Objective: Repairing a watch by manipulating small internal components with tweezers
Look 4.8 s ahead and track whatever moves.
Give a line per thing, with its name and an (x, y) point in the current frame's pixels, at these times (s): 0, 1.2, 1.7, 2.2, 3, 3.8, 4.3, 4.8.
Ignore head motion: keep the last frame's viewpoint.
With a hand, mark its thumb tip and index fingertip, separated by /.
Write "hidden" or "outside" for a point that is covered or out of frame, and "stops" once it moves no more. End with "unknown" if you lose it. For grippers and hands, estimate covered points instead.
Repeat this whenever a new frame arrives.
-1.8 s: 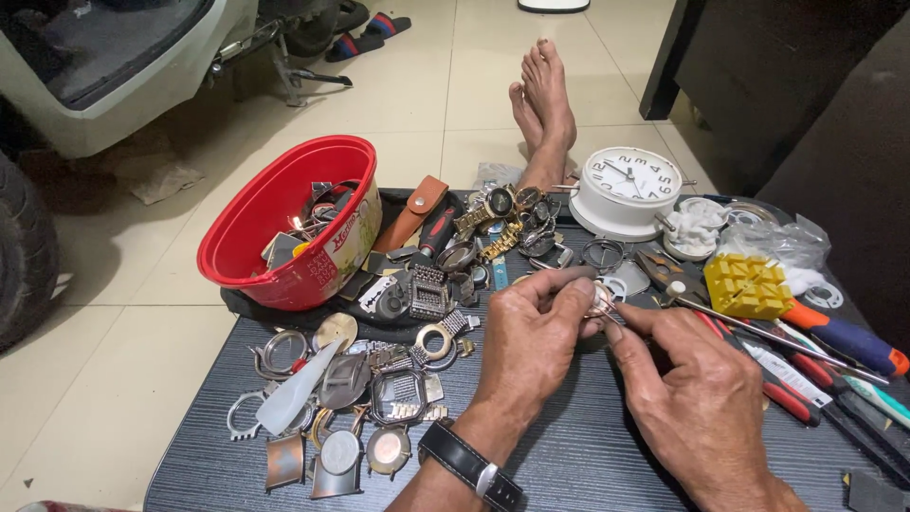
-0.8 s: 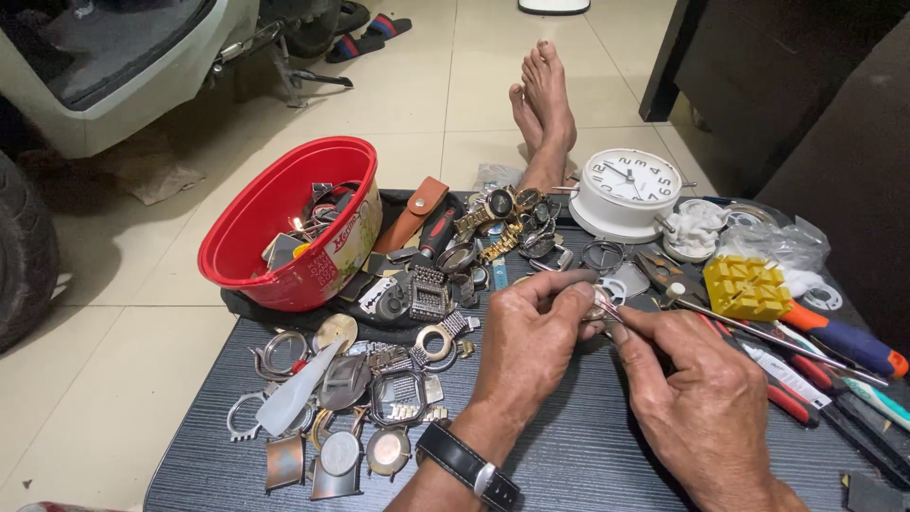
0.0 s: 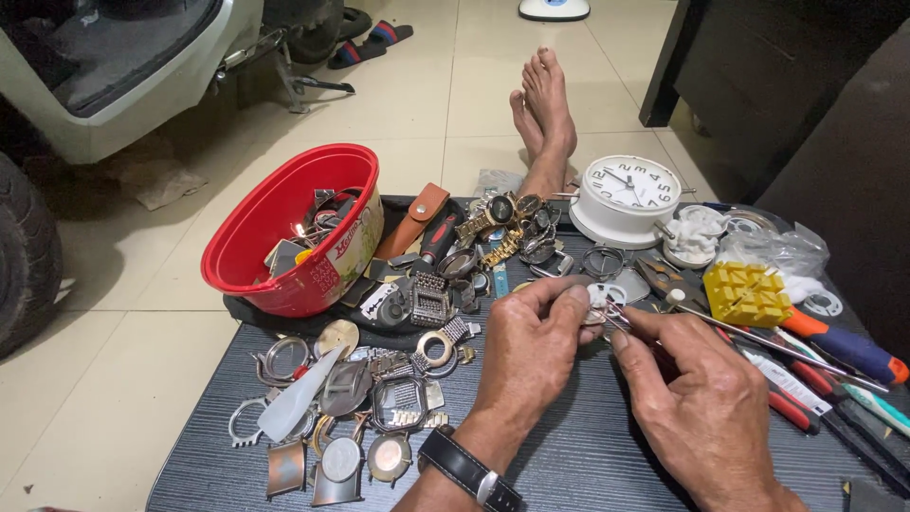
left hand: (585, 298)/(592, 290) (579, 307)/(598, 288) (582, 326)/(606, 288) (576, 322)/(588, 283) (588, 319)/(597, 295) (587, 326)/(592, 287) (575, 321)/(588, 283) (576, 322)/(589, 282)

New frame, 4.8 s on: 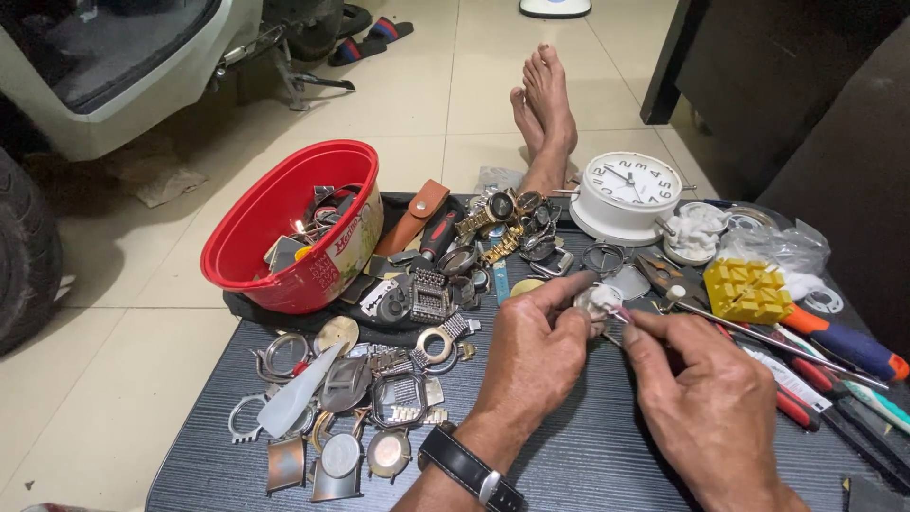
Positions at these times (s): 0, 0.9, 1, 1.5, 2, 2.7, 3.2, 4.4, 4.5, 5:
left hand: (577, 319)/(590, 279) (578, 304)/(594, 281) (577, 306)/(596, 279) (581, 292)/(590, 280) (579, 303)/(601, 285) (594, 332)/(591, 277) (576, 294)/(577, 273) (572, 295)/(583, 271) (577, 299)/(590, 275) (597, 293)/(599, 282)

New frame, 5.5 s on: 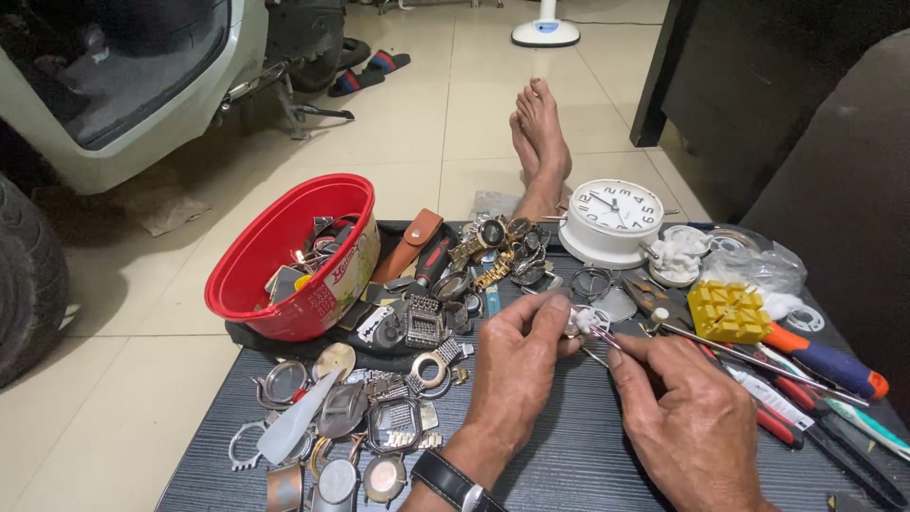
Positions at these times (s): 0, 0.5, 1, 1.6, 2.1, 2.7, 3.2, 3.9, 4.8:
red-handled tweezers: (613, 341) (620, 335) (630, 338) (645, 339) (650, 338) (655, 336) (642, 335) (628, 362) (624, 326)
small white cotton wad: (589, 320) (598, 316) (605, 315) (622, 316) (623, 315) (628, 309) (614, 312) (587, 327) (602, 328)
round metal watch case back: (574, 320) (564, 297) hidden hidden hidden hidden (558, 262) stops
small round watch case with glass: hidden hidden hidden hidden hidden hidden (579, 306) (578, 324) (591, 332)
left hand: (564, 306)/(577, 300) (554, 291)/(555, 270) (564, 251)/(571, 247) (625, 291)/(628, 290) (638, 299)/(644, 290) (632, 280)/(631, 291) (576, 311)/(572, 294) (569, 320)/(575, 314) (588, 340)/(602, 326)
right hand: (619, 365)/(615, 351) (631, 363)/(628, 343) (636, 367)/(638, 349) (654, 370)/(657, 348) (654, 368)/(658, 347) (656, 364)/(664, 346) (650, 364)/(653, 345) (617, 384)/(622, 355) (607, 347)/(614, 325)

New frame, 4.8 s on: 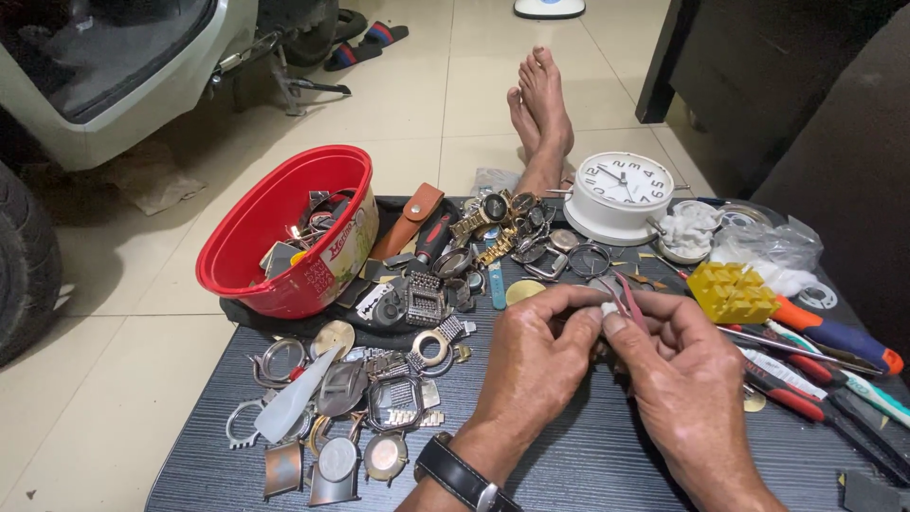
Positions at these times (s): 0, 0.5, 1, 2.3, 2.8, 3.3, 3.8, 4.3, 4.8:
red-handled tweezers: (631, 306) (639, 301) (633, 337) (623, 334) (628, 335) (617, 327) (616, 326) (623, 318) (609, 323)
small white cotton wad: (609, 309) (597, 298) (585, 291) (589, 301) (585, 298) (585, 307) (587, 305) (595, 296) (582, 303)
small round watch case with glass: (599, 311) (590, 305) (582, 299) (583, 309) (580, 306) (581, 309) (583, 303) (582, 300) (582, 308)
left hand: (595, 320)/(610, 306) (591, 315)/(589, 293) (578, 297)/(586, 292) (581, 306)/(593, 292) (574, 299)/(585, 289) (579, 331)/(590, 290) (579, 328)/(575, 282) (576, 326)/(576, 284) (576, 329)/(580, 286)
right hand: (614, 328)/(620, 305) (628, 329)/(630, 314) (623, 354)/(631, 326) (615, 353)/(614, 330) (617, 354)/(619, 329) (624, 356)/(624, 342) (624, 351)/(623, 335) (630, 341)/(633, 332) (616, 346)/(613, 332)

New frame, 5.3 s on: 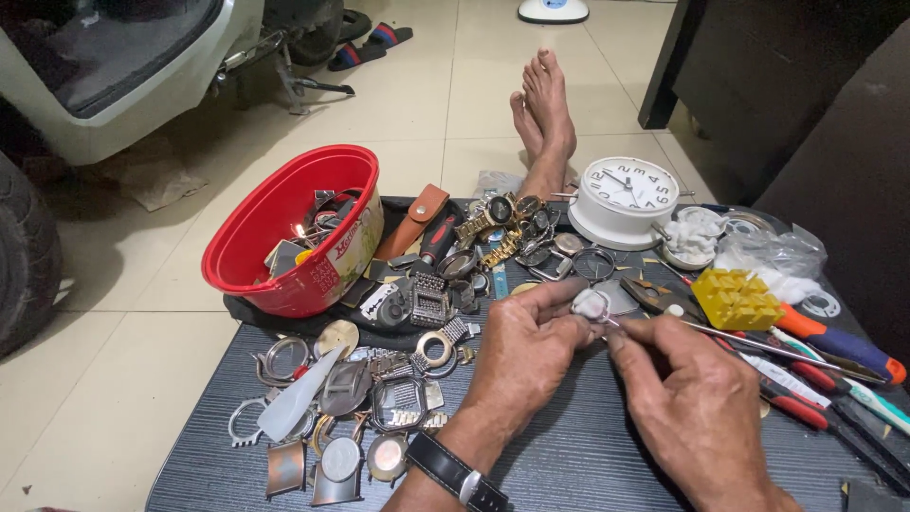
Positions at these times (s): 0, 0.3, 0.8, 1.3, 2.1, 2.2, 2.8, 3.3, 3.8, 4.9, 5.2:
red-handled tweezers: (614, 324) (609, 329) (611, 327) (611, 324) (620, 321) (617, 321) (629, 320) (633, 336) (633, 337) (630, 321) (618, 332)
small white cotton wad: (591, 304) (582, 306) (584, 304) (587, 302) (593, 295) (593, 296) (598, 293) (589, 299) (588, 297) (605, 291) (588, 302)
left hand: (578, 332)/(582, 289) (579, 329)/(585, 289) (577, 334)/(584, 286) (578, 331)/(579, 287) (575, 329)/(574, 287) (578, 334)/(578, 291) (588, 328)/(583, 289) (585, 317)/(592, 287) (581, 315)/(591, 287) (582, 327)/(570, 261) (576, 329)/(565, 261)

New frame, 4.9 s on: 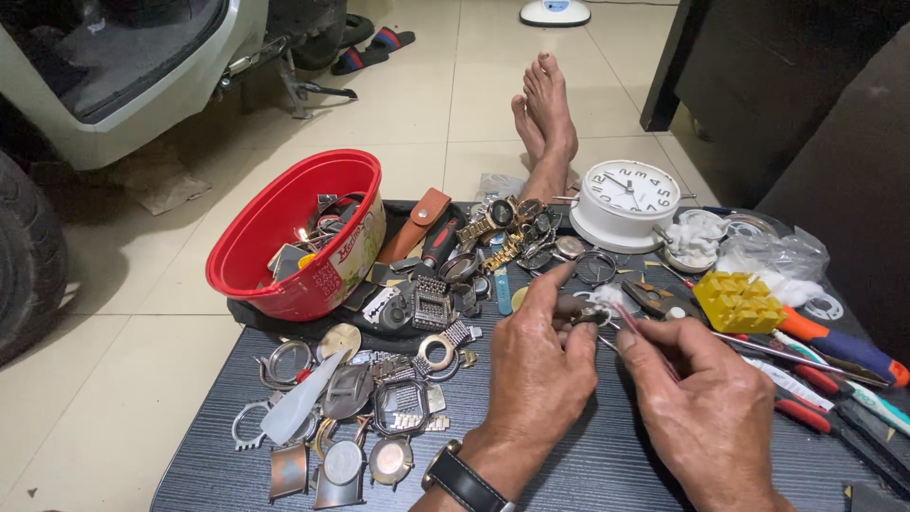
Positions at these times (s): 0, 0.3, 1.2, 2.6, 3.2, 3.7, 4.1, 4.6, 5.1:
red-handled tweezers: (633, 326) (620, 336) (625, 333) (622, 339) (631, 323) (631, 326) (631, 326) (624, 329) (627, 344)
small white cotton wad: (607, 296) (590, 307) (597, 298) (586, 304) (602, 293) (600, 295) (601, 294) (592, 296) (588, 299)
small round watch case with glass: (591, 313) (586, 318) (591, 310) (582, 311) (588, 306) (587, 309) (590, 309) (575, 294) (581, 298)
left hand: (584, 332)/(572, 265) (579, 334)/(567, 266) (590, 319)/(587, 297) (572, 295)/(575, 293) (584, 323)/(584, 302) (581, 325)/(586, 310) (582, 327)/(578, 304) (569, 308)/(577, 291) (574, 296)/(584, 298)
right hand: (629, 347)/(637, 334) (618, 356)/(625, 342) (617, 352)/(620, 335) (606, 357)/(608, 336) (629, 344)/(638, 334) (627, 346)/(634, 335) (629, 347)/(634, 334) (624, 351)/(626, 336) (615, 355)/(626, 334)

